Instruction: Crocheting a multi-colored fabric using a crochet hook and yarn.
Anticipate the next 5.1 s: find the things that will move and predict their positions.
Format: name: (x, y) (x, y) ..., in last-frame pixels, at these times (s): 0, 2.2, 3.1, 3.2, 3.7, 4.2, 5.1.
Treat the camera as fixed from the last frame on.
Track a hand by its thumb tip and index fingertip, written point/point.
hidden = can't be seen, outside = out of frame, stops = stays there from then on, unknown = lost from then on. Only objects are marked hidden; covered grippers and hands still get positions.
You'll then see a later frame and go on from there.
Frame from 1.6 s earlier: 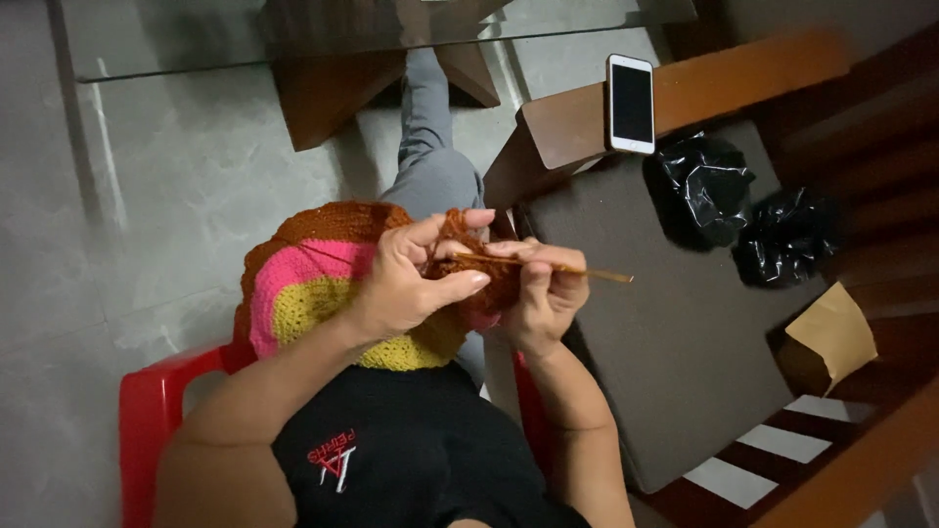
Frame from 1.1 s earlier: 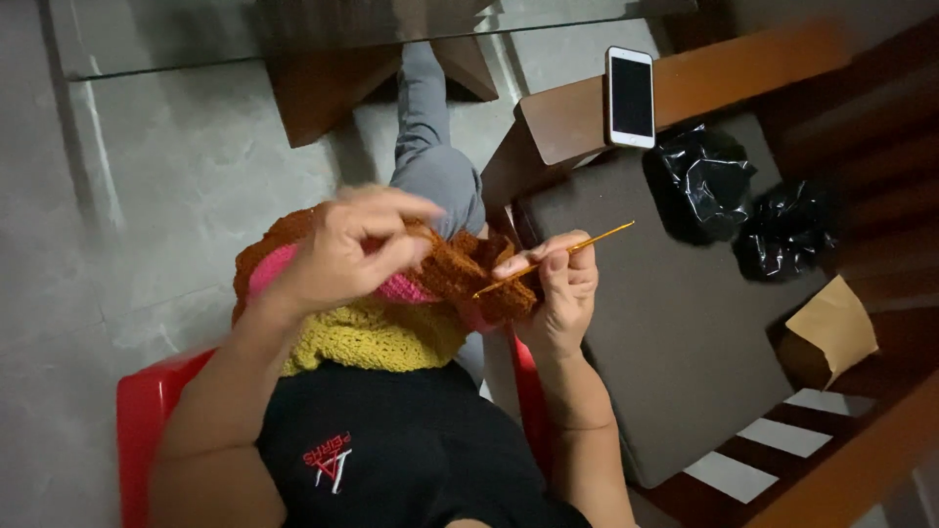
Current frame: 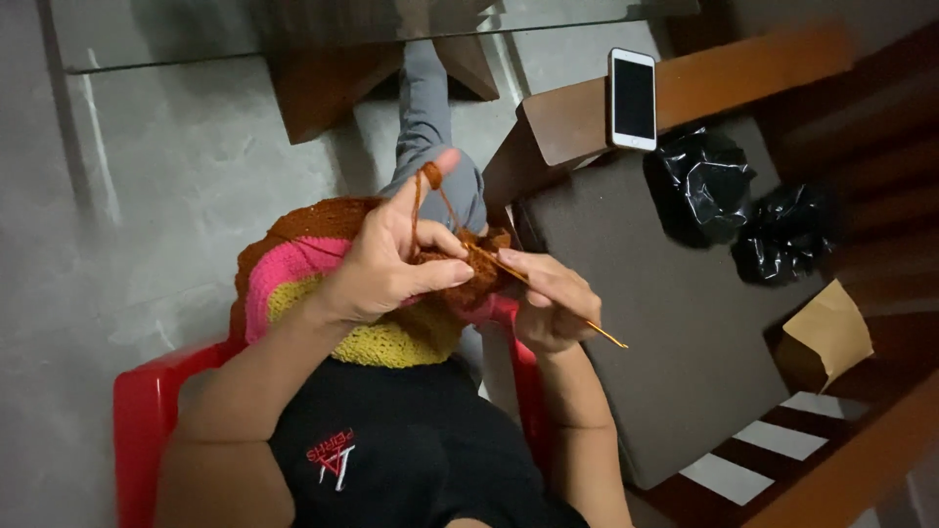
gold crochet hook: (549, 295) (292, 1) (552, 186) (557, 209) (618, 196) (652, 244) (611, 277)
yellow, pink and brown crocheted fabric: (359, 290) (380, 246) (393, 266) (393, 264) (418, 259) (421, 261) (410, 269)
brown yarn strand: (431, 179) hidden (497, 162) (507, 179) (557, 104) (570, 159) (571, 177)
left hand: (471, 279)/(452, 161) (280, 53)/(251, 27) (504, 181)/(484, 192) (511, 199)/(488, 207) (540, 194)/(579, 88) (564, 256)/(602, 151) (572, 269)/(607, 175)
right hand: (538, 298)/(525, 279) (537, 271)/(537, 248) (543, 210)/(556, 177) (536, 206)/(529, 184) (613, 180)/(591, 178) (661, 235)/(627, 232) (595, 268)/(594, 256)

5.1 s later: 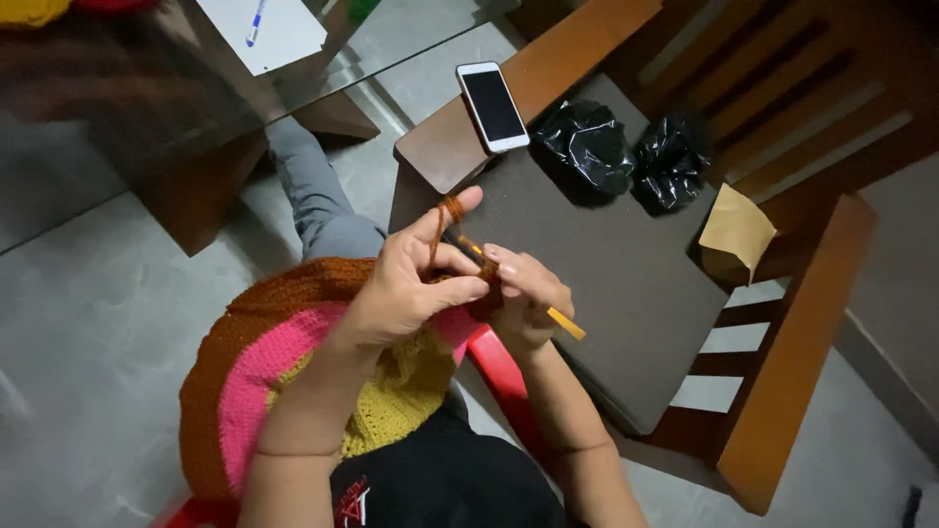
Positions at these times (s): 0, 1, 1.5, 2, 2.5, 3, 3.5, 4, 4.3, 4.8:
gold crochet hook: (519, 286) (543, 247) (546, 250) (550, 280) (556, 261) (558, 279) (558, 282) (494, 299) (529, 318) (559, 303)
brown yarn strand: (449, 211) (420, 230) (401, 183) (427, 186) (426, 197) (415, 194) (406, 199) (408, 220) (441, 207) (419, 216)
left hand: (485, 292)/(480, 196) (446, 251)/(445, 246) (448, 284)/(415, 152) (462, 293)/(442, 164) (461, 280)/(457, 185) (460, 271)/(448, 183) (458, 264)/(443, 190) (469, 269)/(441, 193) (482, 310)/(471, 194) (462, 282)/(457, 204)
right hand: (502, 285)/(499, 272) (540, 238)/(521, 247) (535, 246)/(523, 251) (544, 280)/(528, 268) (553, 258)/(532, 259) (541, 274)/(527, 273) (542, 279)/(524, 274) (474, 288)/(475, 289) (503, 321)/(502, 301) (549, 308)/(524, 293)

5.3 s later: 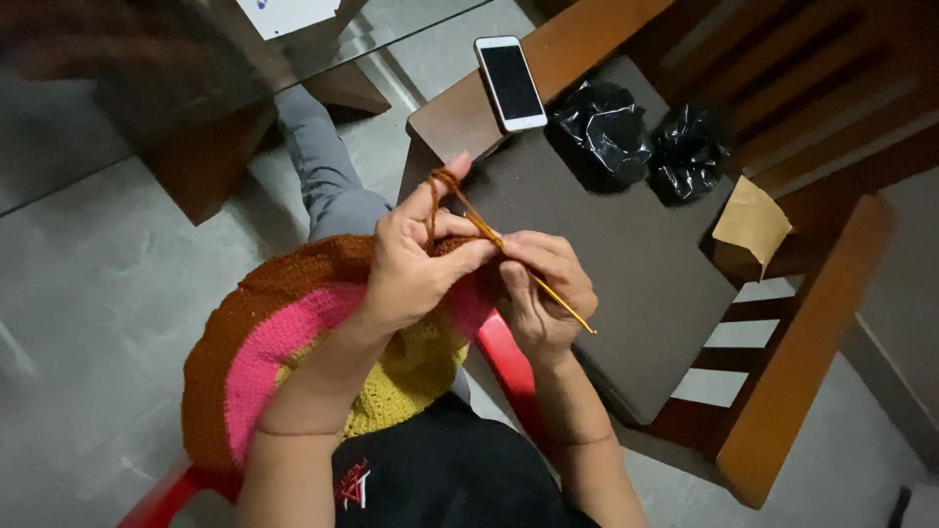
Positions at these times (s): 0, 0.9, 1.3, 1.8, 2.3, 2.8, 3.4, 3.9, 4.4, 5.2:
gold crochet hook: (530, 273) (582, 296) (559, 270) (551, 265) (521, 279) (568, 306) (577, 312) (564, 274) (556, 262) (567, 260)
brown yarn strand: (443, 182) (435, 204) (453, 204) (424, 174) (432, 178) (421, 170) (437, 187) (437, 195) (436, 197) (438, 202)
left hand: (494, 249)/(470, 164) (470, 273)/(474, 197) (491, 271)/(491, 201) (434, 287)/(435, 145) (495, 284)/(428, 150) (480, 283)/(434, 139) (469, 296)/(471, 163) (479, 271)/(480, 178) (471, 282)/(477, 176) (467, 269)/(477, 195)
right hand: (507, 265)/(509, 251) (596, 305)/(563, 292) (568, 273)/(543, 262) (564, 261)/(541, 259) (502, 293)/(509, 278) (572, 312)/(550, 291) (591, 326)/(561, 303) (583, 280)/(552, 272) (569, 257)/(552, 254) (586, 261)/(561, 257)

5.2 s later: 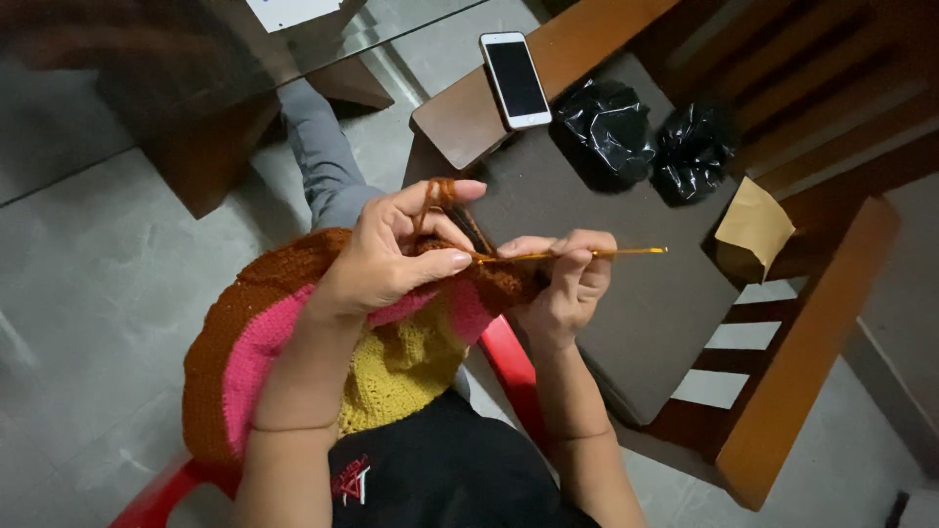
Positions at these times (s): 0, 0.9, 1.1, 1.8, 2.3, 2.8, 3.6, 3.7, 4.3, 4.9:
gold crochet hook: (572, 255) (511, 294) (545, 319) (568, 301) (552, 281) (512, 262) (568, 292) (562, 264) (548, 250) (523, 264)
brown yarn strand: (443, 195) (447, 194) (425, 198) (436, 228) (425, 192) (443, 184) (430, 217) (435, 205) (431, 207) (427, 209)
left hand: (471, 262)/(482, 188) (484, 276)/(479, 180) (469, 266)/(470, 192) (462, 282)/(475, 241) (465, 236)/(464, 183) (499, 268)/(475, 162) (464, 257)/(471, 216) (479, 258)/(483, 203) (436, 245)/(397, 231) (500, 269)/(484, 230)
right hand: (591, 256)/(566, 252) (494, 312)/(500, 296) (530, 330)/(525, 305) (588, 300)/(559, 295) (548, 277)/(545, 275) (493, 278)/(502, 277) (577, 296)/(548, 283) (573, 269)/(549, 260) (564, 242)/(547, 244) (497, 264)/(500, 260)

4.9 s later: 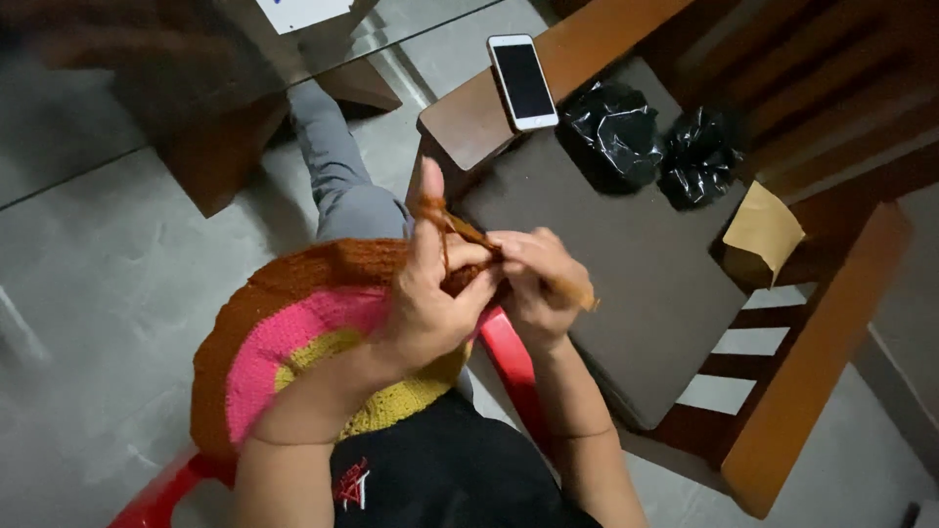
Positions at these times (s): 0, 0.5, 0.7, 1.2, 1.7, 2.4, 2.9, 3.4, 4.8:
gold crochet hook: (528, 267) (561, 296) (584, 293) (521, 275) (579, 299) (562, 240) (445, 148) (431, 125) (473, 295)
yellow, pink and brown crocheted fabric: (340, 343) (341, 342) (343, 340) (340, 347) (342, 346) (345, 337) (348, 314) (350, 305) (304, 400)
brown yarn strand: (433, 211) (429, 173) (435, 196) (451, 196) (442, 218) (476, 241) (405, 155) (387, 143) (328, 261)
left hand: (505, 271)/(489, 232) (487, 270)/(438, 148) (477, 268)/(463, 168) (496, 281)/(473, 172) (455, 288)/(483, 206) (490, 253)/(475, 263) (418, 169)/(402, 184) (402, 155)/(390, 175) (394, 323)/(362, 236)
right hand: (502, 266)/(505, 262) (543, 297)/(546, 284) (594, 300)/(573, 289) (501, 289)/(510, 277) (582, 304)/(555, 291) (516, 255)/(521, 232) (441, 213)/(446, 223) (485, 196)/(493, 207) (454, 300)/(449, 290)

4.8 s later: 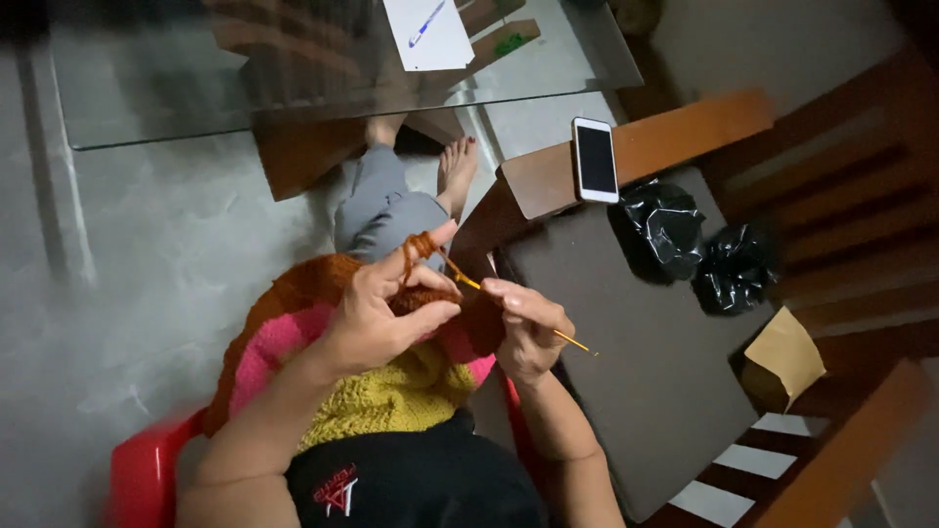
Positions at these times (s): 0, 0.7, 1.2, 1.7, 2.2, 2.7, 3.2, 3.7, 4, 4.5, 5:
gold crochet hook: (525, 314) (525, 330) (514, 287) (525, 294) (531, 293) (514, 316) (490, 346) (526, 354) (526, 361) (508, 360) (527, 342)
yellow, pink and brown crocheted fabric: (359, 359) (362, 359) (353, 351) (355, 341) (353, 338) (348, 338) (338, 343) (342, 336) (344, 331) (339, 340) (344, 334)
brown yarn strand: (420, 246) (430, 267) (427, 261) (424, 264) (428, 259) (422, 266) (426, 265) (420, 277) (426, 283) (422, 256) (413, 270)
left hand: (455, 315)/(454, 233) (465, 323)/(467, 257) (448, 322)/(457, 259) (445, 318)/(456, 262) (448, 325)/(457, 250) (439, 317)/(450, 259) (461, 329)/(456, 259) (448, 316)/(450, 277) (448, 303)/(457, 278) (465, 317)/(452, 245) (450, 305)/(448, 264)
right hand: (508, 313)/(504, 303) (506, 329)/(501, 326) (514, 277)/(500, 277) (510, 290)/(499, 293) (520, 289)/(507, 293) (498, 313)/(492, 311) (470, 350)/(472, 339) (502, 352)/(493, 336) (497, 352)/(491, 338) (480, 358)/(484, 345) (509, 347)/(504, 335)

